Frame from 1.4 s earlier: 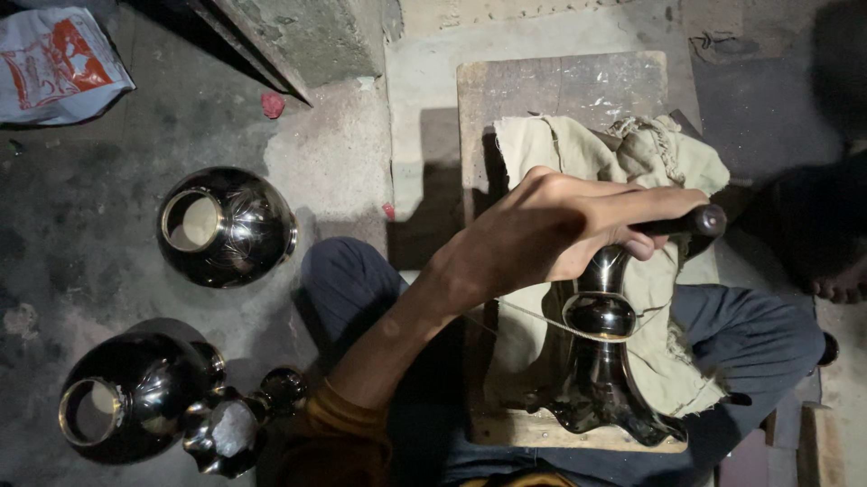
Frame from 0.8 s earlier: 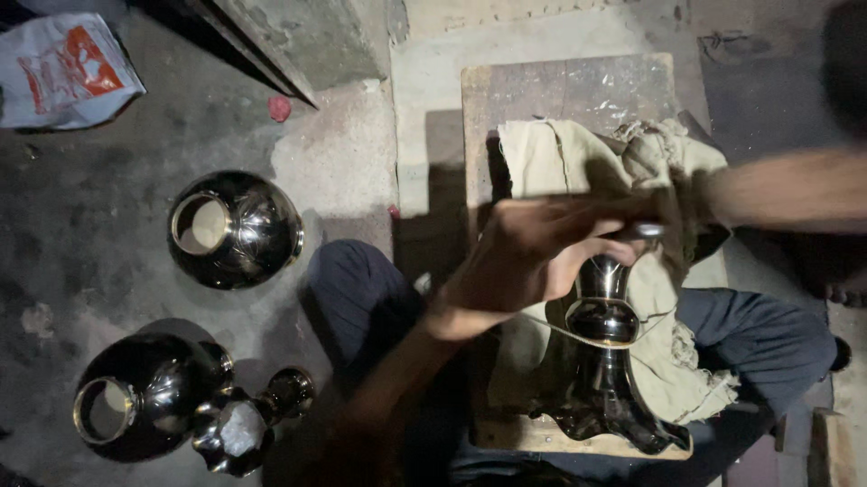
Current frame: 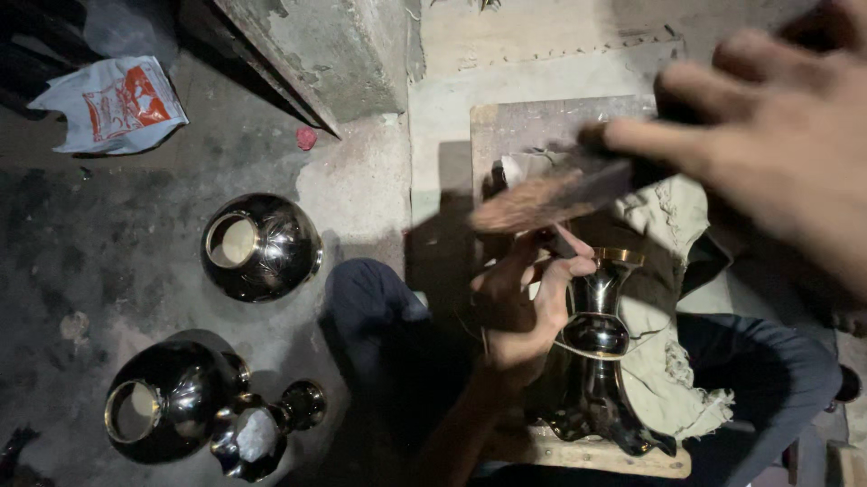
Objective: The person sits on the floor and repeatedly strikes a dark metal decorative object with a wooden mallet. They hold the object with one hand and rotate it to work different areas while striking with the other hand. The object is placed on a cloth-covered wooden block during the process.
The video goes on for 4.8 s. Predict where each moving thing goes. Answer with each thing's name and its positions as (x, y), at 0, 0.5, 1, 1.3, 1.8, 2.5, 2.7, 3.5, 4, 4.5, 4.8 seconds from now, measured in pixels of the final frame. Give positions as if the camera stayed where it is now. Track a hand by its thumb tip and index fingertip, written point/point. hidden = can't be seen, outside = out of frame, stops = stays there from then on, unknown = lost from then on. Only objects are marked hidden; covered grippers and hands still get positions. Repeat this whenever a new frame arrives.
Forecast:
wooden mallet: (637, 165) (619, 124) (746, 115) (829, 146) (674, 224) (773, 201) (738, 206) (826, 180) (743, 209) (776, 197) (774, 219)
dark metal chisel: (558, 243) (548, 241) (565, 248) (561, 248) (593, 245) (642, 239) (636, 244) (613, 240) (632, 251) (658, 234) (663, 231)
left hand: (571, 255)/(578, 247) (570, 254)/(581, 256) (583, 251)/(588, 246) (582, 261)/(583, 249) (598, 262)/(600, 254) (616, 253)/(644, 245) (619, 255)/(647, 240) (609, 262)/(622, 262) (601, 267)/(628, 261) (628, 263)/(664, 225) (630, 259)/(661, 223)
right hand: (694, 151)/(570, 94) (711, 165)/(637, 117) (735, 189)/(726, 96) (753, 187)/(736, 108) (746, 209)/(725, 141) (789, 239)/(759, 170) (775, 238)/(757, 161) (769, 252)/(803, 184) (764, 242)/(773, 170) (786, 264)/(781, 191) (826, 281)/(837, 186)

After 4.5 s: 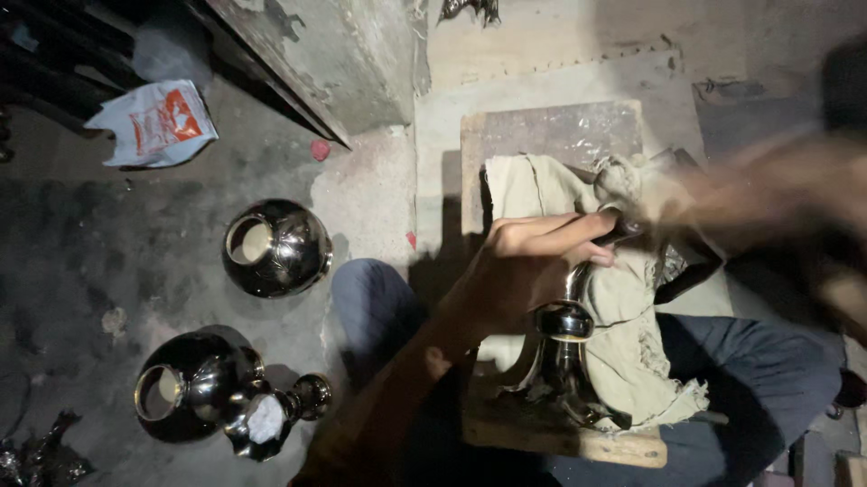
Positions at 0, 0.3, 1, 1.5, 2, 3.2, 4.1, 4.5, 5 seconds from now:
wooden mallet: (752, 196) (733, 214) (797, 254) (718, 175) (613, 205) (778, 138) (771, 230) (775, 274) (787, 236)
dark metal chisel: (616, 227) (625, 225) (597, 214) (556, 233) (554, 245) (591, 223) (651, 233) (653, 265) (549, 222)
left hand: (593, 255)/(618, 218) (597, 252)/(622, 218) (605, 236)/(636, 191) (561, 246)/(570, 234) (568, 252)/(565, 250) (574, 246)/(589, 225) (625, 264)/(651, 217) (633, 283)/(669, 243) (559, 247)/(563, 232)
right hand: (763, 261)/(757, 191) (787, 272)/(785, 181) (752, 286)/(796, 237) (764, 235)/(758, 129) (707, 192)/(615, 144) (781, 237)/(713, 152) (727, 274)/(760, 201) (733, 294)/(786, 245) (733, 268)/(778, 245)

